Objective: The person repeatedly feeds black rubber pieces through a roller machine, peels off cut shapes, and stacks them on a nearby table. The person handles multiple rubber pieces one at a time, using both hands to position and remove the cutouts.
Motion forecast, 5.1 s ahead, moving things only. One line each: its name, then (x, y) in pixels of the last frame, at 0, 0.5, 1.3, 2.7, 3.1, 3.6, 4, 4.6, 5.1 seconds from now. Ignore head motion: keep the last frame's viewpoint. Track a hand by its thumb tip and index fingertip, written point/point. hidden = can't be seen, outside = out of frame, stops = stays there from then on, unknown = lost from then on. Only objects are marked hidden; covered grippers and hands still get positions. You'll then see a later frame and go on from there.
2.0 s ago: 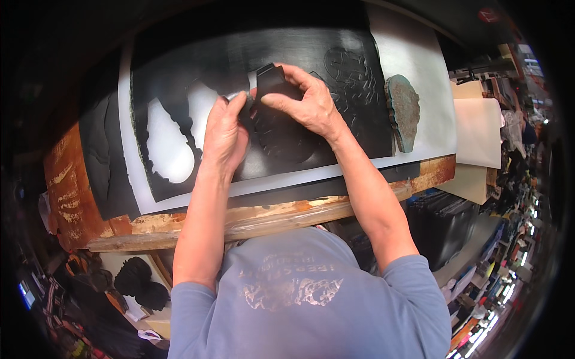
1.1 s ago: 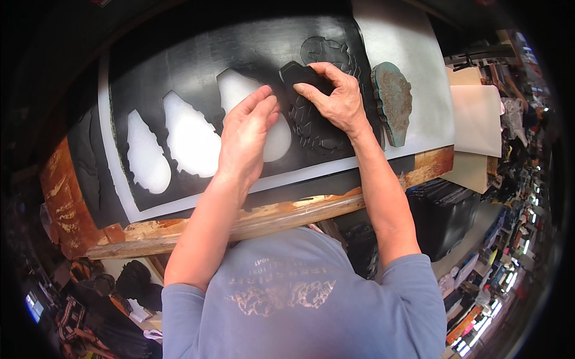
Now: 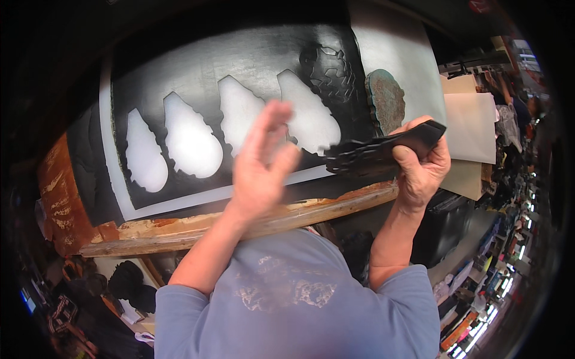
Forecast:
green metal cutting die: (385, 100) (379, 98) (400, 124) stops
stack of black rubber cutouts: (382, 150) (274, 116) (322, 139) (373, 68) (425, 61) (327, 95) (284, 116) (273, 131) (186, 248)
left hand: (296, 145)/(275, 96) (248, 110)/(253, 93) (318, 96)/(320, 99) (323, 110)/(314, 91) (314, 110)/(309, 92) (278, 83)/(293, 72) (257, 123)/(243, 87) (253, 151)/(248, 134) (149, 251)/(164, 225)
right hand: (383, 145)/(405, 121) (361, 116)/(386, 85) (364, 132)/(353, 107) (381, 78)/(381, 89) (437, 82)/(423, 70) (351, 129)/(341, 112) (301, 137)/(298, 98) (279, 147)/(282, 124) (174, 243)/(154, 246)

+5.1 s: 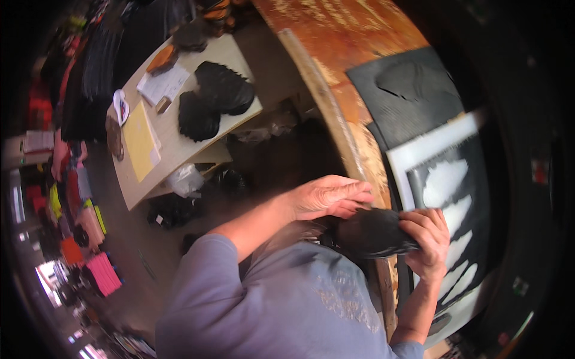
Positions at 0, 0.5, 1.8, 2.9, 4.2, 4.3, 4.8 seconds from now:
green metal cutting die: (439, 323) hidden (430, 322) (466, 294) (456, 165) (456, 165) hidden
stack of black rubber cutouts: (373, 232) (188, 114) (236, 131) stops
large black rubber sheet: (476, 220) (476, 220) (476, 220) (446, 211) (454, 228) (451, 224) (443, 232)
wooden sliding table with white cutting board: (418, 188) (418, 188) (418, 188) (418, 188) (409, 218) (414, 213) (434, 232)
left hand: (360, 185)/(371, 189) (175, 126)/(174, 118) (417, 264)/(427, 258) (428, 154)/(443, 147) (388, 213)/(382, 210) (385, 206)/(379, 202) (407, 196)/(415, 195)
right hand: (400, 237)/(404, 222) (284, 135)/(268, 111) (426, 316)/(442, 322) (457, 295)/(477, 285) (452, 249)/(451, 247) (471, 279)/(466, 274) (452, 307)/(449, 304)

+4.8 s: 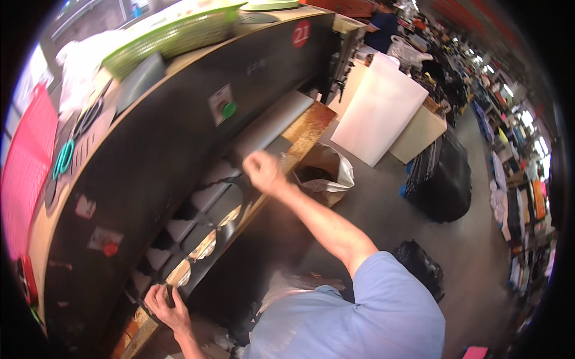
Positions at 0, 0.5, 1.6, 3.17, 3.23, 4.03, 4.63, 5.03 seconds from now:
green metal cutting die: hidden hidden hidden (143, 188) (143, 188) (140, 195) (142, 208) (144, 217)
large black rubber sheet: (193, 220) (190, 212) (193, 200) (139, 191) (139, 191) (173, 183) (180, 208) (176, 209)
wooden sliding table with white cutting board: (202, 224) (192, 218) (195, 212) (144, 224) (144, 224) (178, 218) stops
left hand: (172, 286)/(164, 284) (194, 250)/(188, 246) (190, 234)/(185, 240) (120, 238)/(111, 223) (120, 239)/(111, 223) (159, 254)/(156, 252) (162, 235)/(160, 238) (163, 234)/(162, 237)
right hand: (243, 155)/(245, 158) (225, 176)/(235, 176) (237, 178)/(236, 179) (147, 206)/(140, 181) (148, 208)/(141, 183) (182, 96)/(186, 103) (202, 171)/(210, 172) (199, 168)/(207, 171)

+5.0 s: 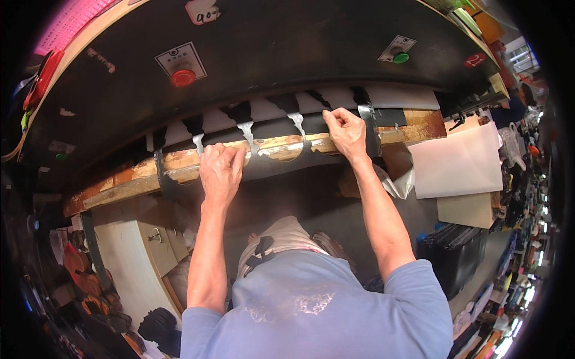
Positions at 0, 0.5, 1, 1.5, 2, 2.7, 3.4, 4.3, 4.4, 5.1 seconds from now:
green metal cutting die: (225, 116) (220, 129) (269, 109) (268, 108) hidden hidden hidden (295, 166) (321, 145) (326, 141)
large black rubber sheet: (256, 121) (265, 139) (265, 139) (254, 134) (264, 125) (273, 130) (274, 139) (268, 143) stops
wooden sliding table with white cutting board: (256, 135) (249, 176) (249, 176) (247, 166) (259, 147) (271, 139) (273, 156) (270, 197) stops
left hand: (241, 153)/(238, 155) (196, 160)/(195, 143) (209, 145)/(205, 125) (229, 196)/(229, 195) (221, 171)/(218, 173) (224, 157)/(218, 163) (231, 183)/(225, 188) (249, 232)/(248, 241) (239, 193)/(241, 192) (296, 180)/(299, 155)
right hand: (325, 114)/(329, 121) (212, 149)/(217, 115) (266, 133)/(268, 106) (275, 125)/(283, 101) (361, 81)/(361, 87) (335, 127)/(339, 130) (340, 163)/(341, 156) (287, 193)/(302, 152) (305, 171)/(328, 135) (319, 153)/(343, 130)

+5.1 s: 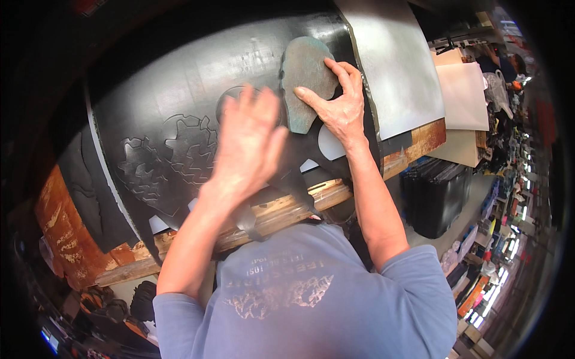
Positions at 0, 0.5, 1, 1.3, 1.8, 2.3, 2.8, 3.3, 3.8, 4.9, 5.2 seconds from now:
green metal cutting die: (306, 79) (305, 77) (298, 79) (298, 79) (298, 79) (298, 79) (305, 68) (376, 98) stops
stack of black rubber cutouts: (144, 171) (144, 171) (144, 171) (144, 171) (144, 171) (144, 171) (144, 171) (144, 171) (144, 171) (184, 65) (210, 139)
large black rubber sheet: (220, 99) (220, 99) (227, 137) (233, 140) (240, 134) (218, 117) (223, 84) stops
wooden sliding table with white cutting board: (238, 171) (238, 171) (246, 163) (244, 156) (241, 143) (234, 147) (242, 168) stops
left hand: (270, 135)/(270, 103) (274, 162)/(276, 134) (248, 204)/(247, 206) (241, 193)/(237, 195) (268, 179)/(262, 181) (278, 189)/(271, 190) (300, 166)/(300, 187) (297, 198)/(300, 204) (174, 224)/(181, 211) (189, 213)/(200, 196) (205, 207)/(218, 201)
right hand: (297, 95)/(327, 63) (311, 93)/(340, 61) (402, 37)/(401, 40) (376, 96)/(376, 103) (332, 126)/(341, 135) (335, 111)/(341, 115) (290, 81)/(311, 45) (362, 105)/(383, 77) (217, 155)/(202, 132) (200, 83)/(187, 75) (241, 181)/(218, 167)

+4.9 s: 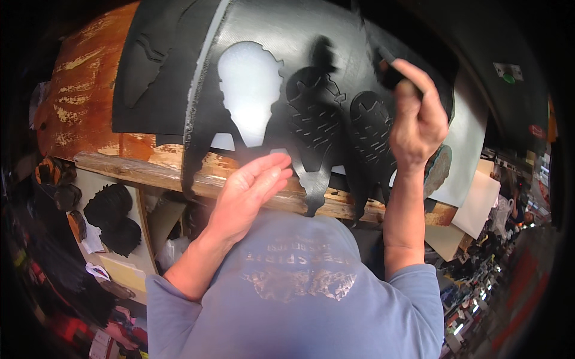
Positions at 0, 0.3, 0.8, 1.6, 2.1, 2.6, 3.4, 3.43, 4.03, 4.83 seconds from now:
stack of black rubber cutouts: (377, 56) (315, 112) (344, 113) (366, 134) (440, 116) (403, 129) (413, 118) (414, 116) (404, 128) (374, 153)
left hand: (270, 163)/(280, 153) (286, 168)/(297, 169) (282, 176)/(292, 173) (350, 176)/(357, 189) (350, 181)/(352, 177) (382, 153)/(376, 150) (388, 149)/(386, 149) (386, 151)/(382, 149) (403, 117)/(404, 126) (361, 165)/(364, 119)
right hand: (388, 85)/(385, 70) (320, 164)/(317, 142) (362, 118)/(359, 118) (360, 185)/(371, 161) (467, 142)/(467, 129) (387, 159)/(400, 144) (412, 147)/(417, 137) (418, 145)/(421, 137) (396, 174)/(418, 154) (413, 133)/(409, 128)

